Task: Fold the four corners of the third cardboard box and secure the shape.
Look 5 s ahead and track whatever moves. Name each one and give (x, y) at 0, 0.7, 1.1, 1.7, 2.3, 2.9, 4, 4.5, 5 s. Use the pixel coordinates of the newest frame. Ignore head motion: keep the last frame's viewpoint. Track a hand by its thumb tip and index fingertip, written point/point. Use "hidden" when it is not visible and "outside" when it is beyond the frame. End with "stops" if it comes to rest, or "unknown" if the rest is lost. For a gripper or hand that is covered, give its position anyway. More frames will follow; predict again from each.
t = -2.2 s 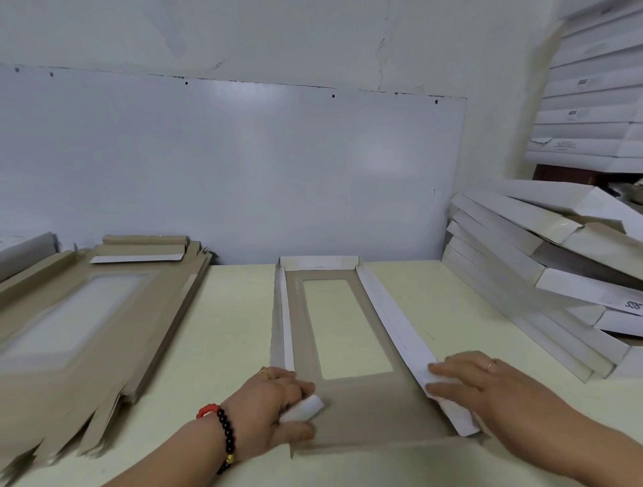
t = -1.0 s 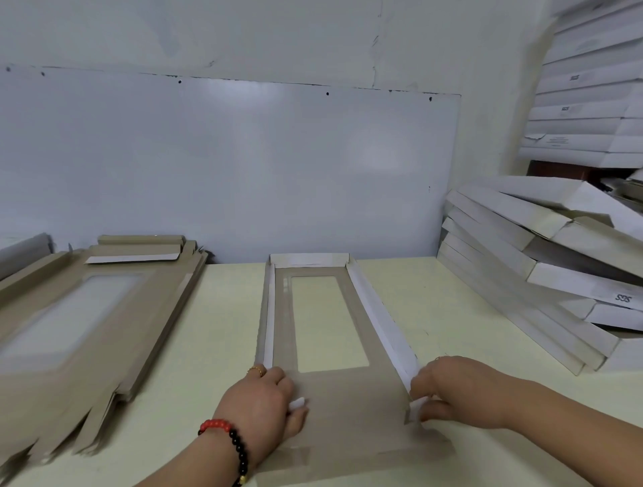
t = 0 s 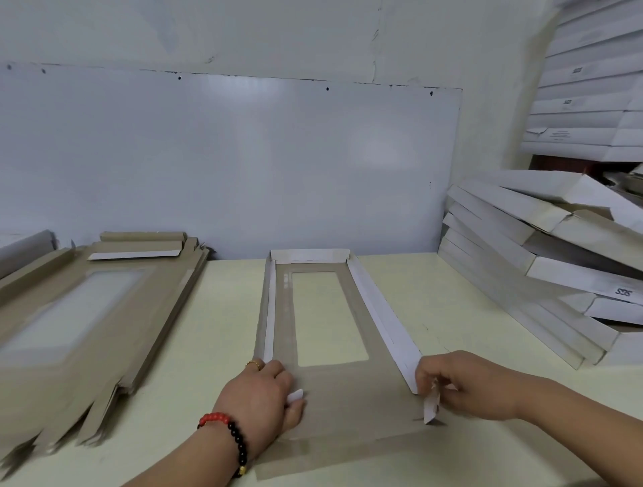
left hand: (299, 398)/(279, 407) (301, 400)/(282, 409) (272, 393)/(274, 391) (281, 413)/(283, 389) (291, 432)/(284, 389) (293, 431)/(285, 390) (255, 398)/(289, 378) (254, 438)/(296, 373) (288, 401)/(286, 388)
right hand: (444, 390)/(423, 397) (415, 377)/(429, 380) (402, 383)/(416, 391) (417, 380)/(424, 389) (431, 405)/(430, 399) (402, 388)/(413, 393) (443, 392)/(393, 389) (441, 399)/(388, 378) (409, 395)/(389, 385)

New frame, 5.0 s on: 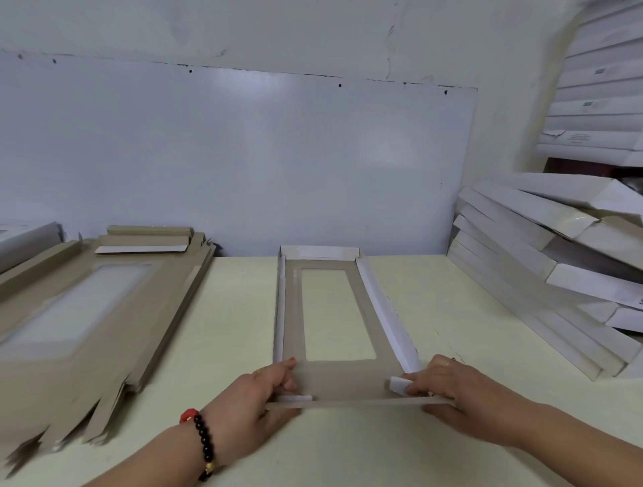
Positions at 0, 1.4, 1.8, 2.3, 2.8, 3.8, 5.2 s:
left hand: (298, 404)/(295, 391) (308, 388)/(300, 392) (326, 389)/(328, 386) (289, 385)/(294, 386) (304, 405)/(296, 392) (297, 416)/(282, 380) (310, 414)/(294, 416)
right hand: (421, 401)/(400, 390) (403, 368)/(405, 378) (342, 398)/(355, 408) (413, 407)/(429, 405) (323, 407)/(336, 383) (318, 400)/(332, 381) (321, 394)/(331, 385)

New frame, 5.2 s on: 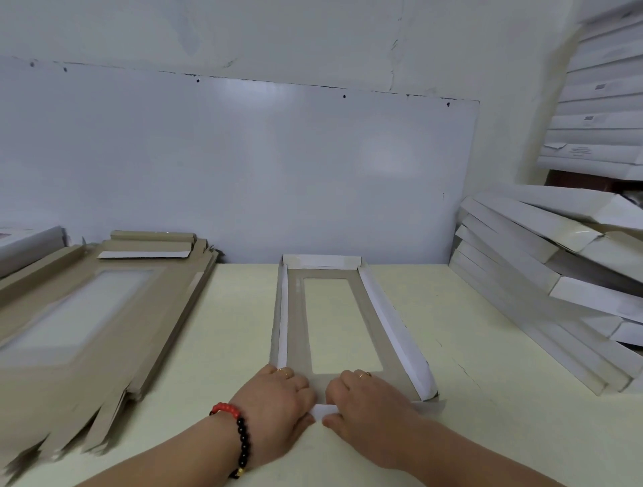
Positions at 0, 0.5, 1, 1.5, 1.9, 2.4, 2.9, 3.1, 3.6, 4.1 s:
white folded cardboard box with window: (342, 328) (329, 327) (322, 332) (323, 333) (322, 333) (322, 333) (324, 333) (324, 331) (332, 329) (337, 325)
left hand: (313, 426)/(296, 428) (267, 414)/(266, 406) (310, 436)/(300, 433) (313, 438)/(304, 434) (307, 457)/(310, 445) (312, 414)/(337, 401) (337, 418)/(360, 408) (340, 416)/(363, 408) (302, 396)/(310, 390) (287, 390)/(293, 388)
right hand: (323, 406)/(334, 396) (366, 449)/(379, 437) (344, 450)/(343, 402) (358, 456)/(352, 408) (360, 455)/(359, 409) (350, 448)/(355, 424) (348, 446)/(353, 427) (352, 443)/(358, 415) (398, 404)/(381, 405) (396, 449)/(386, 426)

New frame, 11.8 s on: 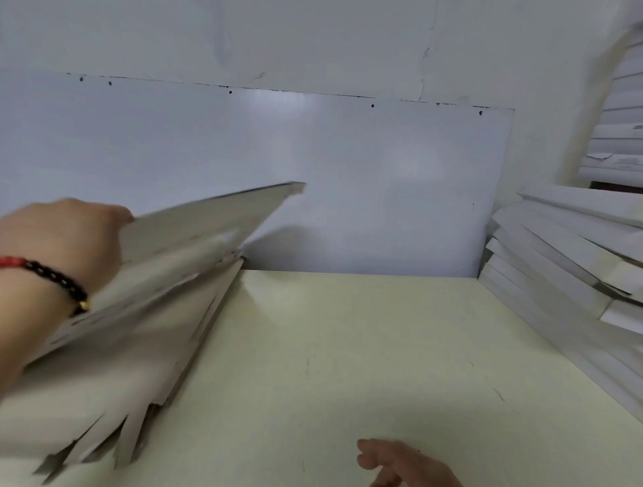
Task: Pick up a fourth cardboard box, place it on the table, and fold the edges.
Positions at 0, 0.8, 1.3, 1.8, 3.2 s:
flat brown cardboard box blank with window: hidden (322, 332) (348, 338) stops

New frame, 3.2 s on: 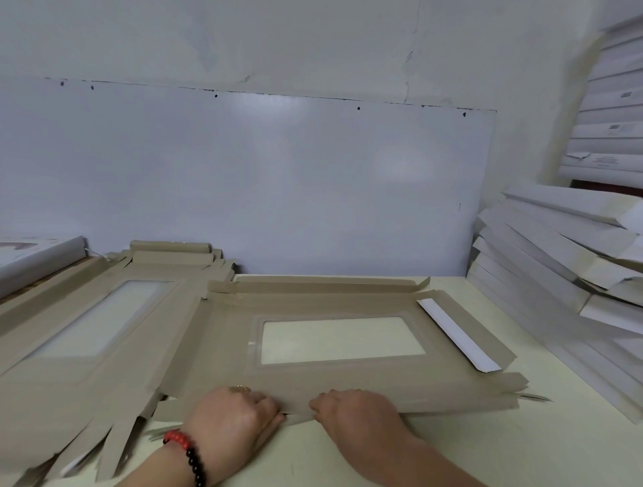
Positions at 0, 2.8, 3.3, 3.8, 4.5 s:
flat brown cardboard box blank with window: (340, 340) (358, 352) stops
stack of flat brown cardboard blanks: (95, 341) hidden hidden (119, 334) (119, 334)
right hand: (313, 408)/(319, 409) (296, 483)/(342, 462) unknown

